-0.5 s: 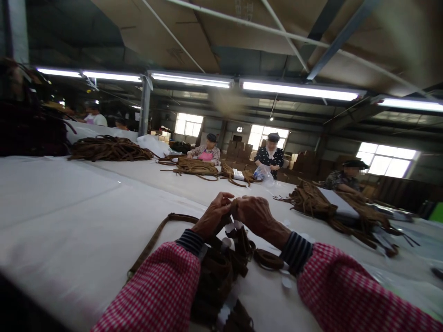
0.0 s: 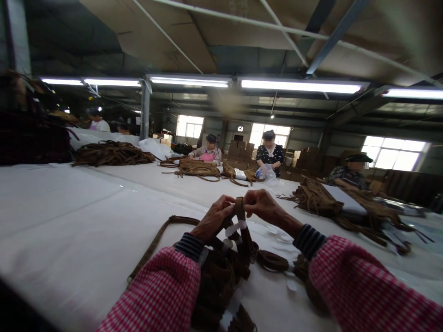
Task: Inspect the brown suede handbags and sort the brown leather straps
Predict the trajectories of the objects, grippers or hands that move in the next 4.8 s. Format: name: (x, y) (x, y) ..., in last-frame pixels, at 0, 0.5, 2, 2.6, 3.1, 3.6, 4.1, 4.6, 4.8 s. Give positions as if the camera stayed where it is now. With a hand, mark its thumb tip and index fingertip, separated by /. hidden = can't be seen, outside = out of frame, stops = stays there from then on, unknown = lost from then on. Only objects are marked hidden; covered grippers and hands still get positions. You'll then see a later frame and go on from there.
brown strap with metal clasp, strung with strap bundles: (220, 272) (225, 271) (236, 262) (236, 263) (237, 265) (236, 260) (241, 267) (240, 265) (246, 266)
folded brown strap with white band: (244, 228) (255, 228) (261, 250) (259, 241) hidden hidden hidden hidden hidden
folded brown strap with white band: (278, 263) (278, 263) (293, 261) (290, 259) (277, 235) (269, 234) (270, 234) (264, 258) (272, 253)
left hand: (238, 205)/(236, 204) (252, 200)/(249, 192) (256, 212)/(254, 215) (255, 210)/(253, 213) (264, 214)/(262, 216) (260, 214)/(258, 216) (265, 215)/(257, 207) (262, 215)/(253, 217) (263, 224)/(255, 221)
right hand: (246, 207)/(246, 206) (253, 197)/(254, 195) (283, 264)/(278, 258) (292, 263)/(283, 256) (275, 227)/(266, 211) (265, 214)/(261, 217) (264, 208)/(268, 213) (277, 199)/(279, 205) (286, 192)/(288, 198)

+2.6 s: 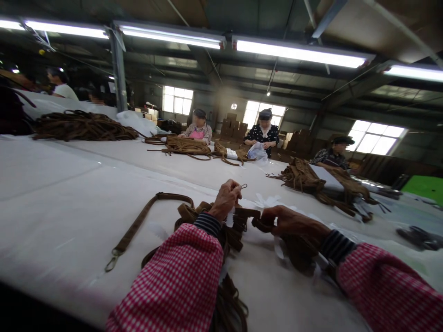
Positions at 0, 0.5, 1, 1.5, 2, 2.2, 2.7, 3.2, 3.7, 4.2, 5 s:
brown strap with metal clasp, strung with strap bundles: (223, 234) (223, 236) (223, 232) (227, 238) (226, 236) (231, 237) (236, 234) (236, 236) (236, 237) (236, 236) (236, 230)
folded brown strap with white band: (273, 229) (263, 209) (255, 208) (256, 208) (248, 229) (255, 225) (262, 230) (263, 228) (262, 229) (259, 226) hidden
folded brown strap with white band: hidden (298, 238) (298, 238) (298, 238) (298, 238) (298, 238) (298, 238) (329, 253) (285, 235) (293, 237) (264, 213)
left hand: (242, 187)/(241, 190) (251, 190)/(249, 193) (247, 191)/(245, 192) (252, 191)/(245, 184) (250, 191)/(241, 194) (250, 200)/(242, 197) (267, 196)/(261, 197) (269, 196)/(260, 199) (267, 193)/(261, 197) (261, 191)/(258, 195) (261, 188)/(255, 190)
right hand: (274, 232)/(267, 227) (261, 202)/(254, 187) (252, 190)/(249, 193) (252, 184)/(255, 189) (265, 176)/(267, 181) (274, 168)/(276, 174) (304, 232)/(297, 222) (313, 234)/(298, 220) (290, 227)/(273, 213) (297, 241)/(281, 231) (259, 190)/(259, 187)

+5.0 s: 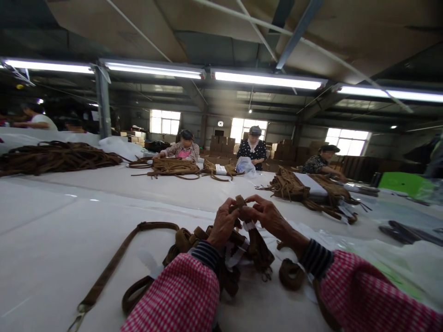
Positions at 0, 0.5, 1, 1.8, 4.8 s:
brown strap with metal clasp, strung with strap bundles: (225, 256) (231, 251) (237, 246) (232, 261) (241, 264)
folded brown strap with white band: (252, 232) (244, 223) (248, 236) (254, 260) hidden
folded brown strap with white band: (320, 295) hidden hidden (323, 278) (255, 262)
right hand: (244, 209)/(245, 205) (241, 198)/(245, 199) (250, 192)/(253, 196) (306, 254)/(308, 248) (248, 188)/(251, 188)

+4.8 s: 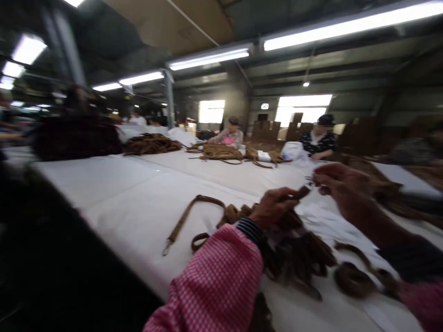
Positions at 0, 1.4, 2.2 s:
folded brown strap with white band: (357, 280) (312, 223) (303, 209)
left hand: (306, 207)/(307, 200) (305, 199)/(305, 197) (296, 195)/(286, 177)
right hand: (302, 172)/(306, 172) (317, 205)/(308, 198) (299, 170)/(305, 179)

